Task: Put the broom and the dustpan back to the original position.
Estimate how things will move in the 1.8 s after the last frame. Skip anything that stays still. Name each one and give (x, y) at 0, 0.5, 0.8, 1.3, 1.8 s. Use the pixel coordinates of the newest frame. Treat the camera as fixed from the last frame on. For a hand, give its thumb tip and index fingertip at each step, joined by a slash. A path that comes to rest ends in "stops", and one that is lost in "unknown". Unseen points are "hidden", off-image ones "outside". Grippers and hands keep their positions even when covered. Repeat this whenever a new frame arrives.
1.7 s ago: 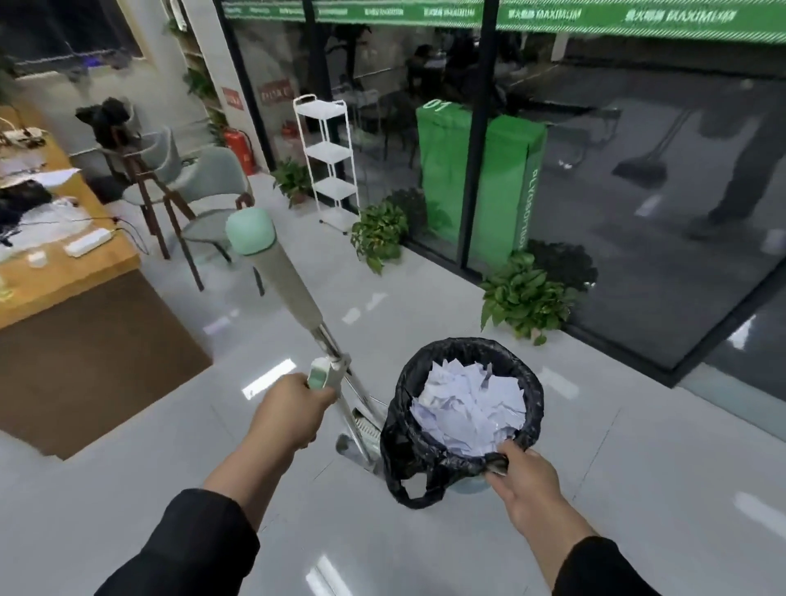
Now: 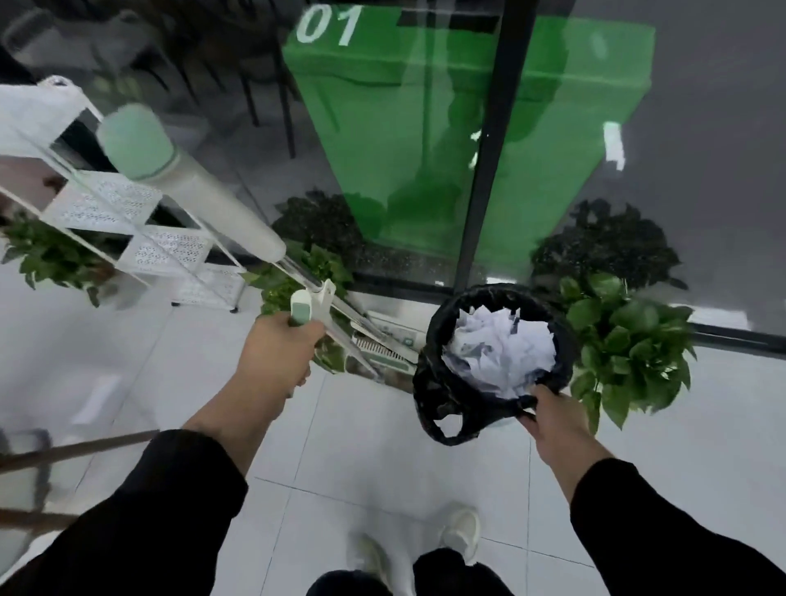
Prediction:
white and green broom and dustpan set: (329, 310) (363, 251) (377, 255) (390, 271) (370, 279)
black-lined trash bin with paper scraps: (497, 356) (455, 307) (456, 312) (456, 315) (479, 336)
left hand: (316, 329)/(311, 340) (361, 252)/(360, 259) (376, 243)/(379, 249) (403, 279)/(388, 268) (380, 283)/(380, 297)
right hand: (528, 391)/(528, 397) (476, 328)/(474, 333) (474, 322)/(483, 330) (476, 327)/(471, 332) (497, 351)/(494, 353)

